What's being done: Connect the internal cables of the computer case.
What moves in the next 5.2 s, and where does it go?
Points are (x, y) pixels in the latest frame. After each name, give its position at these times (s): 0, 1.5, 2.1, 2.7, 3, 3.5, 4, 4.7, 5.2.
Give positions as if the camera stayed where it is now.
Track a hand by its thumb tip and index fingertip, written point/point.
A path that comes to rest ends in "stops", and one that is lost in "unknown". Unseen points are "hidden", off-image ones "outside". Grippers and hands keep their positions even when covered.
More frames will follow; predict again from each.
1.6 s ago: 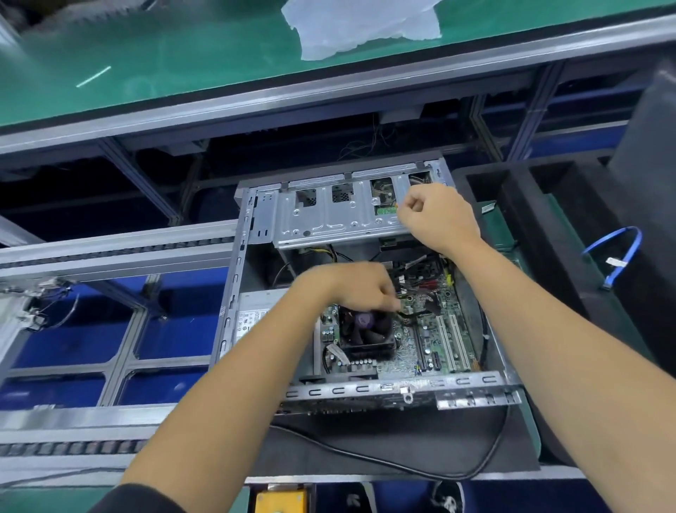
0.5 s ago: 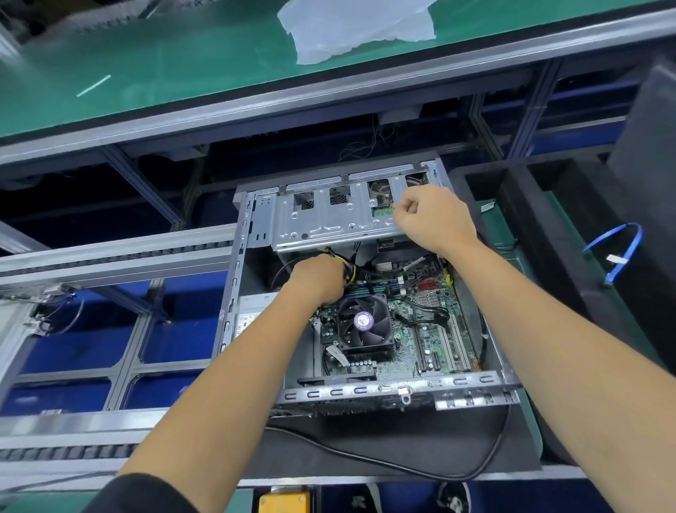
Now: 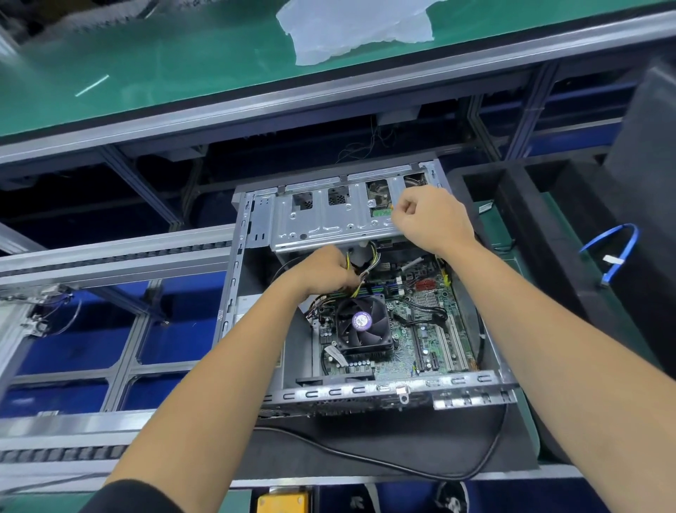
yellow and black power cable bundle: (359, 268) (377, 262) (381, 263) (356, 287) (354, 290) (358, 289) (360, 278) (382, 265) (385, 265)
left hand: (357, 281)/(338, 283) (386, 261)/(373, 267) (386, 255)/(371, 265) (361, 253)/(362, 263) (369, 262)/(358, 255) (398, 281)/(373, 271) (365, 256)/(363, 260) (374, 261)/(366, 262) (383, 260)/(370, 266)

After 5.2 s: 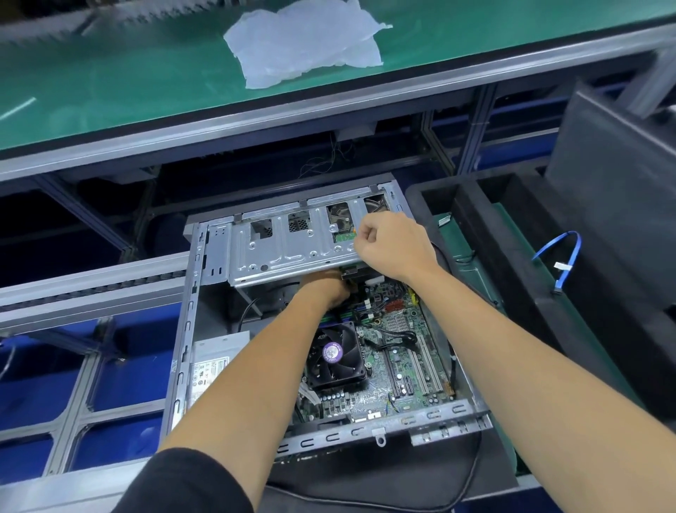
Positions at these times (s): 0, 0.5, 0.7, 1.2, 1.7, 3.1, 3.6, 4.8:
yellow and black power cable bundle: (353, 290) (348, 290) (348, 289) (340, 288) (319, 292) (307, 294) (317, 289) (314, 301)
left hand: (350, 283)/(337, 292) (339, 287)/(333, 287) (342, 285)/(331, 287) (345, 299)/(331, 277) (308, 286)/(301, 294) (301, 285)/(301, 294) (311, 282)/(300, 283) (319, 291)/(311, 288)

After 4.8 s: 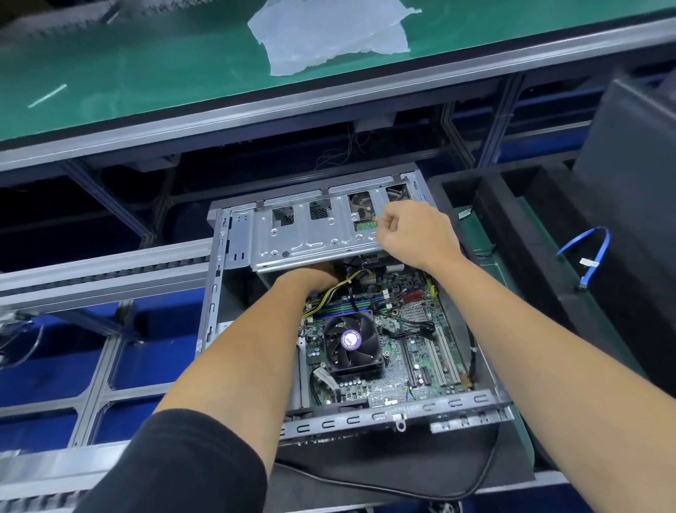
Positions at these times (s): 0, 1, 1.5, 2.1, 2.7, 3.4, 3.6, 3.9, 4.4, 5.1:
yellow and black power cable bundle: (332, 290) (341, 295) (336, 293) (363, 279) (331, 285) stops
black SATA cable with white label: (484, 252) (484, 252) (484, 252) (484, 252) (484, 252) (484, 252) (484, 252) (474, 236) (509, 209) (408, 198)
left hand: (337, 280)/(329, 277) (336, 281)/(344, 265) (336, 285)/(324, 283) (347, 284)/(341, 284) (483, 213)/(490, 220) (485, 252)/(474, 248) (491, 253)/(484, 251) (485, 252)/(484, 252) (503, 222)/(495, 213) (390, 212)/(405, 206)
right hand: (387, 226)/(383, 233) (387, 227)/(383, 234) (386, 228)/(381, 233) (383, 230)/(380, 236) (500, 197)/(489, 202) (505, 279)/(499, 264) (503, 277)/(487, 260) (486, 260)/(477, 256) (514, 212)/(521, 214) (439, 142)/(451, 108)

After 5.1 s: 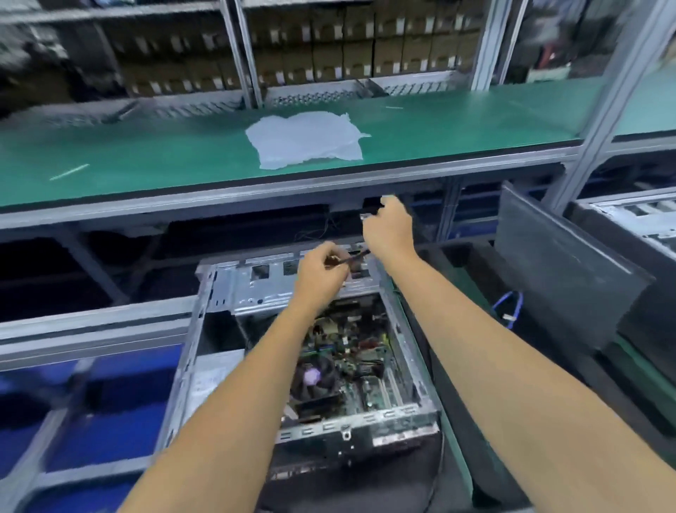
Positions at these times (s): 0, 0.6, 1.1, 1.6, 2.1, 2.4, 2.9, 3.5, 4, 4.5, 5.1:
black SATA cable with white label: (353, 257) (356, 311) (359, 314) (359, 341) (361, 344) (354, 346) (358, 343) (359, 341) (358, 343) (355, 346) (345, 328)
left hand: (339, 267)/(349, 262) (331, 309)/(330, 308) (342, 296)/(351, 297) (362, 319)/(372, 323) (361, 316)/(374, 321) (345, 316)/(362, 318) (353, 311)/(368, 320) (353, 309)/(366, 318) (354, 305)/(366, 315) (351, 367)/(338, 347) (331, 333)/(333, 338)
right hand: (373, 220)/(382, 199) (343, 297)/(330, 287) (358, 284)/(345, 286) (367, 271)/(357, 273) (365, 272)/(359, 277) stops

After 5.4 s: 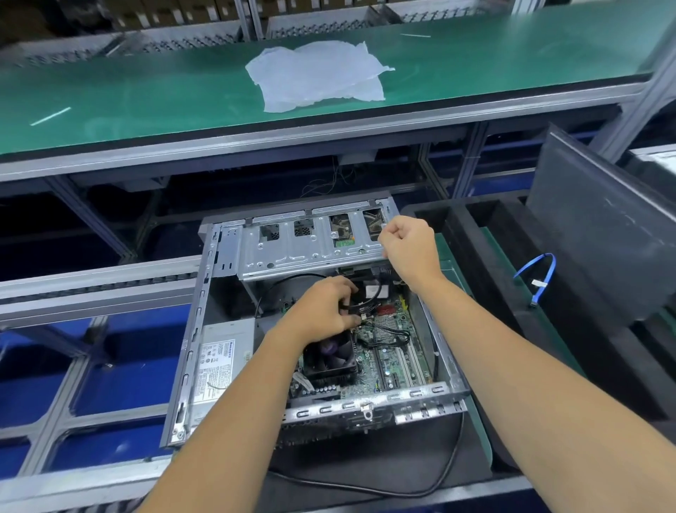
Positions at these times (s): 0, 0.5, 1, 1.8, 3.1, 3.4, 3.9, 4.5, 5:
black SATA cable with white label: (370, 300) (366, 301) (365, 320) (354, 326) (370, 342) (369, 342) (371, 341) (379, 333) (378, 343)
left hand: (358, 319)/(337, 313) (330, 311)/(362, 283) (349, 289)/(356, 296) (308, 291)/(310, 292) (331, 294)/(341, 306) (339, 296)/(339, 296) (328, 301)/(333, 304) (391, 326)/(387, 319) (344, 310)/(372, 309)

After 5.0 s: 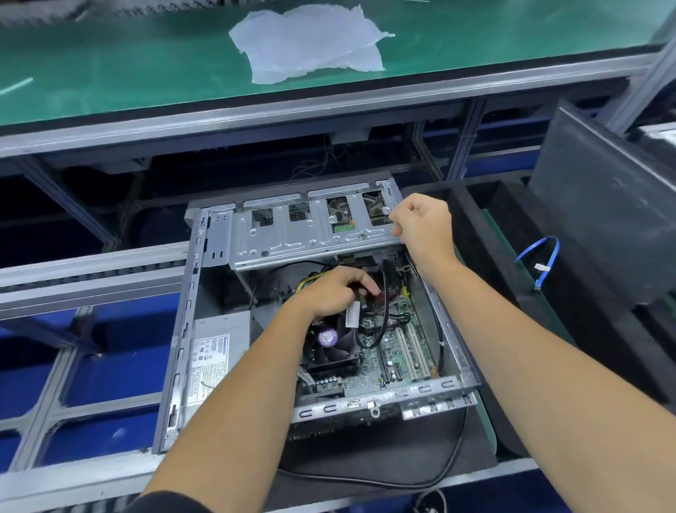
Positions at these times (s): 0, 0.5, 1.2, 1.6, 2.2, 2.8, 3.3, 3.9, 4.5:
black SATA cable with white label: (381, 333) (376, 329) (380, 318) stops
left hand: (344, 299)/(375, 297) (347, 289)/(362, 284) (369, 287)/(373, 289) (373, 294)/(376, 302) (373, 291)/(372, 295) (368, 290)/(372, 296) (370, 291)/(370, 298) (371, 293)/(370, 296) (367, 327)/(347, 307)

